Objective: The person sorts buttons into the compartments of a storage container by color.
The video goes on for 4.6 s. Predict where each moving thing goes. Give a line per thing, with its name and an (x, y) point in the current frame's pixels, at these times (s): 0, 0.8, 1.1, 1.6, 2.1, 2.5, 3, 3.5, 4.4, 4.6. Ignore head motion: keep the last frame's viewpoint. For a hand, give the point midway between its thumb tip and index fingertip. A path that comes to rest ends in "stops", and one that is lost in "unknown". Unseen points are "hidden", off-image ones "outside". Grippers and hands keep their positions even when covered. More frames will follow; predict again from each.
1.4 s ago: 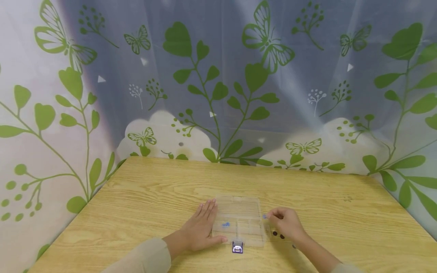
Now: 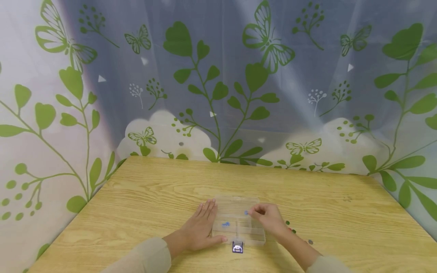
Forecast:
light blue button: (246, 212) (234, 217) (234, 219) (233, 222) stops
right hand: (248, 210) (237, 213) (235, 215) (234, 217) (234, 216) (239, 211) (249, 210) (257, 210) (269, 214) (270, 217)

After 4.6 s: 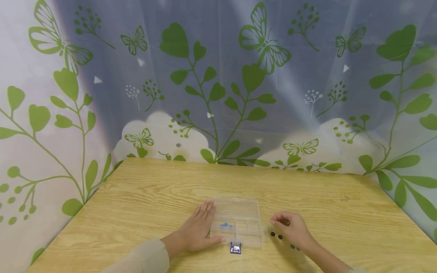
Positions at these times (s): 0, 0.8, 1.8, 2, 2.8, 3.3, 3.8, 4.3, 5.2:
dark brown button: (272, 234) (272, 234) (272, 234) (272, 233) (272, 232) (271, 230) (270, 226) (267, 222) (257, 218)
right hand: (268, 218) (270, 229) (269, 230) (269, 230) (270, 228) (270, 225) (270, 223) (268, 220) (257, 215)

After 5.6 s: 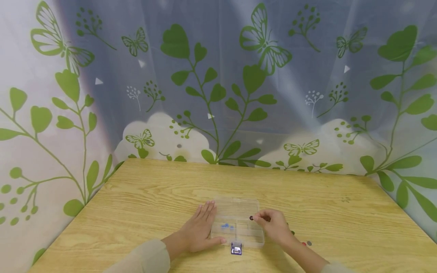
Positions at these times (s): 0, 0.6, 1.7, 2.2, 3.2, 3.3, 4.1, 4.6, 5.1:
dark brown button: (251, 218) (244, 221) (244, 229) stops
right hand: (252, 215) (245, 217) (244, 219) (249, 216) (265, 219) (266, 219) (274, 224) (277, 232) (278, 234)

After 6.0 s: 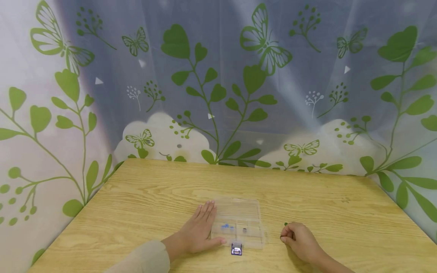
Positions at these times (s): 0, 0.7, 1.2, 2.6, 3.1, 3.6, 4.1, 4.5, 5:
dark brown button: (281, 238) (282, 235) (279, 232) (265, 223) (259, 221) (251, 219) (246, 220) (244, 222) (241, 226)
right hand: (278, 235) (280, 231) (279, 228) (265, 220) (260, 218) (252, 216) (248, 217) (245, 218) (244, 219)

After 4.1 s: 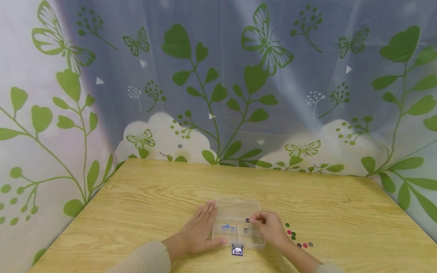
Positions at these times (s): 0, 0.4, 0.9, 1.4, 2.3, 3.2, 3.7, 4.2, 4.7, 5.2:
dark brown button: (247, 220) (245, 223) (242, 226) stops
right hand: (248, 217) (246, 219) (244, 220) (245, 219) (257, 217) (270, 218) (278, 220) (283, 223) (291, 230) (293, 238)

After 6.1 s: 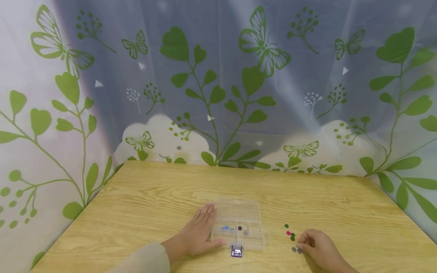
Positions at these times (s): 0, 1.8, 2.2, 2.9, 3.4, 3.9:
dark brown button: (298, 246) (285, 231) (282, 230) (277, 228) (273, 227) (267, 225)
right hand: (294, 240) (284, 228) (281, 227) (276, 224) (273, 224) (267, 221)

